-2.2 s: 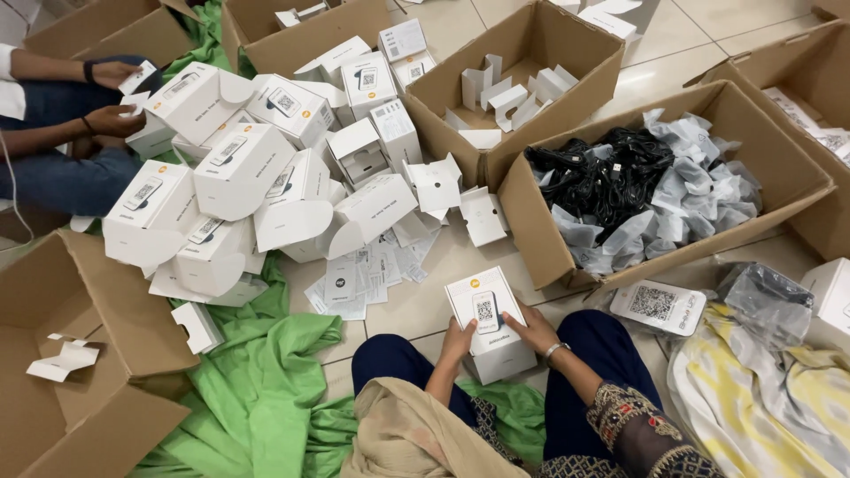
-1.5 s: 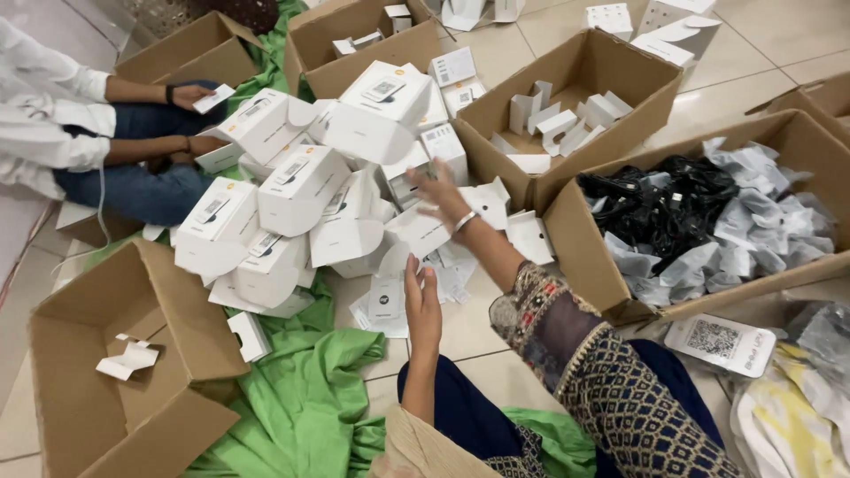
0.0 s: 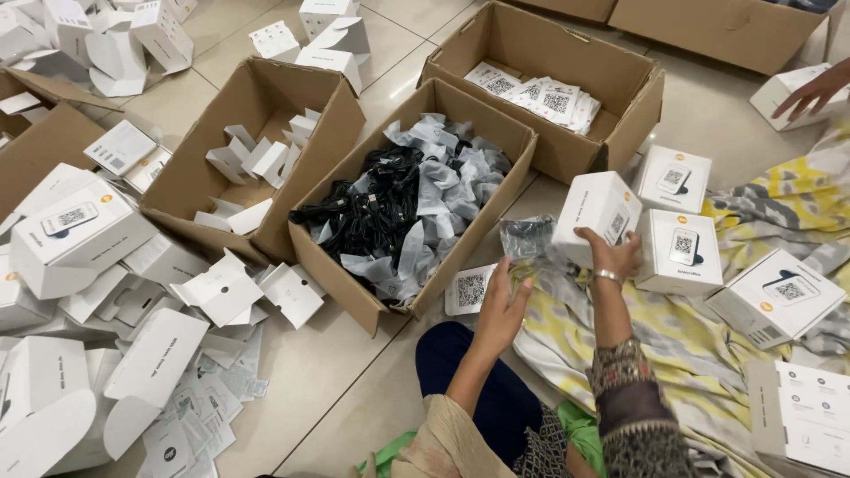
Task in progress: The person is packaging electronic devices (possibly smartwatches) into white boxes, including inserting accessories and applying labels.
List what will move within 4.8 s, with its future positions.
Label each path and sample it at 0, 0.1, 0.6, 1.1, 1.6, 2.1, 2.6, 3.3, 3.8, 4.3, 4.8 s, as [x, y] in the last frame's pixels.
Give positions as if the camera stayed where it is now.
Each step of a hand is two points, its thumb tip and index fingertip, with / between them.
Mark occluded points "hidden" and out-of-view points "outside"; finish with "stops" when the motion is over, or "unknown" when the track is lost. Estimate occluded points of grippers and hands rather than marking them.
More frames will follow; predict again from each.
white product box: [596, 219] [592, 231] [320, 411] [246, 410] [295, 420] [322, 409] [336, 404] [338, 389] [342, 387] [340, 385] [334, 402]
left hand: [528, 284]/[507, 256] [522, 290]/[491, 262] [329, 454]/[267, 394] [233, 437]/[263, 422] [272, 422]/[310, 408] [292, 410]/[309, 393] [305, 408]/[308, 394] [313, 408]/[313, 394] [327, 408]/[322, 393] [257, 358]/[276, 343] [247, 398]/[278, 374]
right hand: [573, 235]/[632, 235] [561, 258]/[630, 251] [355, 451]/[355, 340] outside/[307, 395] [349, 430]/[289, 423] [340, 410]/[330, 397] [311, 348]/[309, 326] [356, 420]/[341, 407] [345, 405]/[336, 396] [358, 301]/[355, 310] [360, 344]/[346, 336]

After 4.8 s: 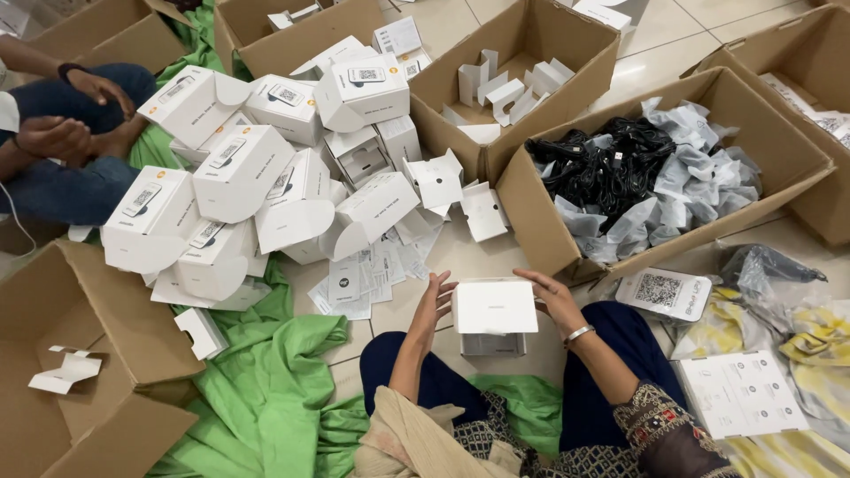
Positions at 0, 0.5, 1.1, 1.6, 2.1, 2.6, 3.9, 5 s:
white product box: [493, 316] [496, 321] [496, 325] [486, 325] [372, 251] [200, 155] stops
white product box: [738, 394] [738, 394] [738, 394] [738, 394] [738, 394] [738, 394] [782, 362] [484, 326]
left hand: [433, 276]/[449, 273] [453, 283]/[461, 288] [468, 290]/[465, 287] [475, 322]/[467, 325] [351, 312]/[350, 294] [384, 296]/[385, 281] [716, 385]/[686, 336] [426, 304]/[458, 295]
right hand: [530, 282]/[518, 271] [533, 282]/[516, 281] [520, 294]/[512, 285] [501, 327]/[515, 294] [420, 243]/[418, 218] [344, 252]/[357, 217] [749, 364]/[767, 371] [490, 373]/[496, 305]

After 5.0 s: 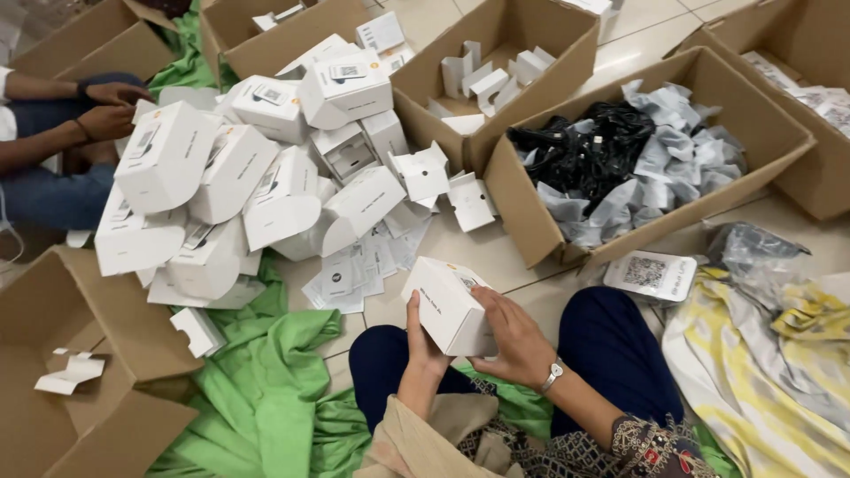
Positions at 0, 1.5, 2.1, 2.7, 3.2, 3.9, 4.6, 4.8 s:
white product box: [452, 307] [490, 302] [492, 292] [502, 284] [478, 286] [479, 293] [499, 309] [495, 301]
QR code card: hidden [497, 295] [494, 297] [549, 263] outside stops
QR code device in plastic wrap: hidden hidden hidden [513, 280] [513, 280] [482, 297] [503, 315] [499, 308]
left hand: [411, 294]/[444, 284] [456, 298]/[471, 296] [464, 307]/[465, 295] [492, 271]/[491, 259] [551, 247]/[550, 235] [463, 305]/[447, 291] [490, 330]/[472, 305] [494, 326]/[477, 309]
right hand: [474, 359]/[476, 291] [516, 242]/[506, 228] [483, 348]/[475, 282] [571, 259]/[580, 275] [771, 105]/[759, 116] [485, 310]/[489, 262] [496, 288]/[515, 266] [482, 302]/[502, 270]

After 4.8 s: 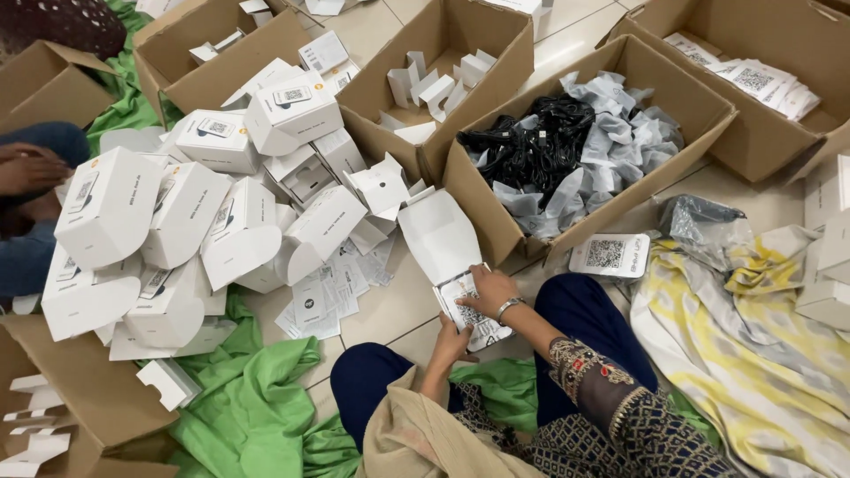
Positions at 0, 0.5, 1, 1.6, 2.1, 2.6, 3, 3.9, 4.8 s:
white product box: [470, 303] [471, 302] [484, 296] [499, 292] [483, 299] [481, 299] [485, 293] stops
QR code device in plastic wrap: [474, 309] [491, 315] [661, 235] [679, 239] stops
black cable in translucent sleeve: hidden hidden hidden hidden hidden [481, 295] [476, 302] [494, 280] [611, 169]
left hand: [473, 327]/[454, 313] [471, 299]/[445, 300] [570, 272]/[536, 253] [483, 286]/[469, 273] [456, 314]/[445, 299] [463, 303]/[458, 291] [482, 325]/[467, 292] [483, 326]/[462, 291] [479, 323]/[435, 281]
right hand: [457, 306]/[473, 272] [480, 283]/[493, 278] [690, 253]/[673, 255] [585, 263]/[595, 254] [489, 292]/[469, 272] [505, 321]/[493, 307] [485, 304]/[479, 287] [490, 294]/[499, 267] [498, 310]/[496, 281]

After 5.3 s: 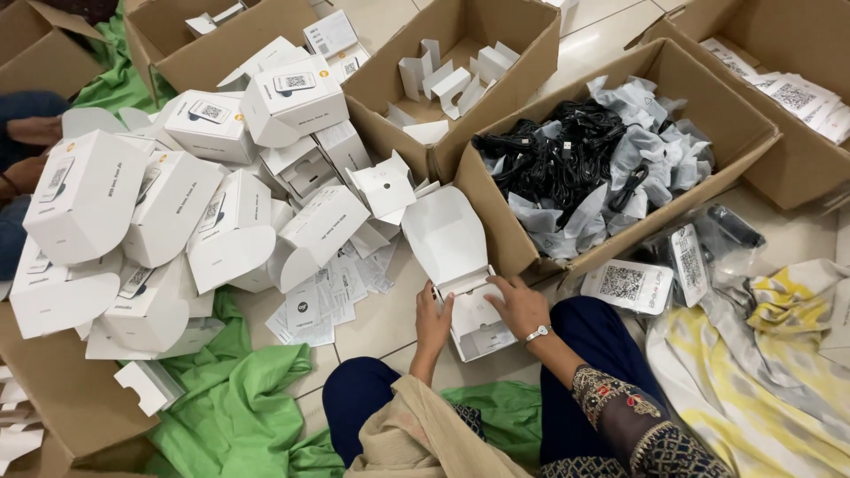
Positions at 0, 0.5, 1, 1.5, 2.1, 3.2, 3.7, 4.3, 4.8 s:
white product box: [477, 311] [469, 312] [482, 308] [463, 322] [446, 283] [450, 251] [484, 327] [486, 330] [500, 335]
left hand: [452, 297]/[429, 278] [435, 267]/[426, 260] [436, 281]/[427, 251] [418, 275]/[430, 262] [395, 271]/[409, 258] [398, 244]/[384, 229] [429, 290]/[447, 285] [410, 290]/[437, 292] [401, 290]/[414, 284]
right hand: [488, 299]/[491, 284] [475, 321]/[466, 285] [519, 260]/[500, 250] [481, 319]/[487, 283] [475, 270]/[481, 256] [471, 226]/[476, 207] [499, 342]/[494, 301] [536, 321]/[517, 287] [539, 295]/[520, 286]

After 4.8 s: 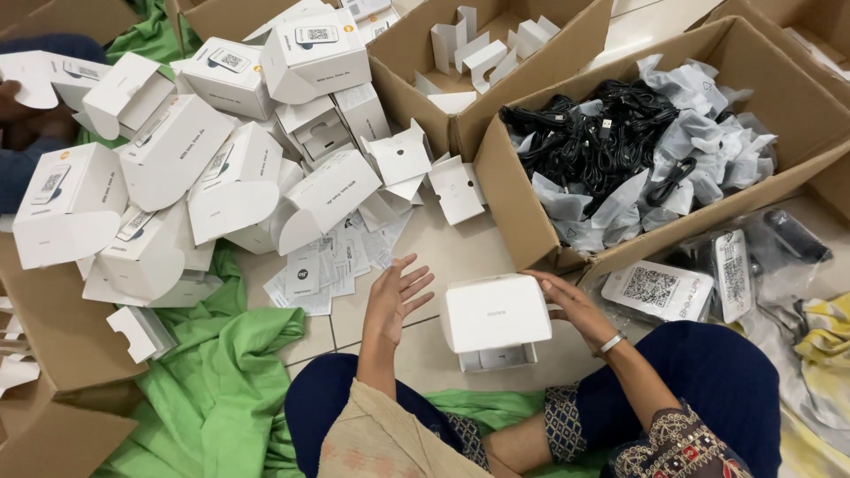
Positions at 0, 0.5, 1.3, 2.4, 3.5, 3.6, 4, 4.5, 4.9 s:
white product box: [497, 323] [499, 336] [486, 307] [491, 313] [494, 317] [494, 316] [495, 317] [502, 326] [489, 317]
left hand: [396, 261]/[413, 258] [477, 304]/[452, 280] [435, 273]/[455, 290] [446, 281]/[452, 279] [449, 286]/[454, 269] [449, 285]/[456, 270] [453, 287]/[461, 276] [474, 346]/[445, 299] [467, 303]/[451, 308]
right hand: [544, 285]/[526, 274] [552, 277]/[523, 276] [572, 292]/[540, 268] [535, 302]/[523, 280] [524, 281]/[522, 260] [524, 282]/[520, 262] [527, 280]/[520, 268] [512, 319]/[530, 288] [500, 321]/[520, 287]

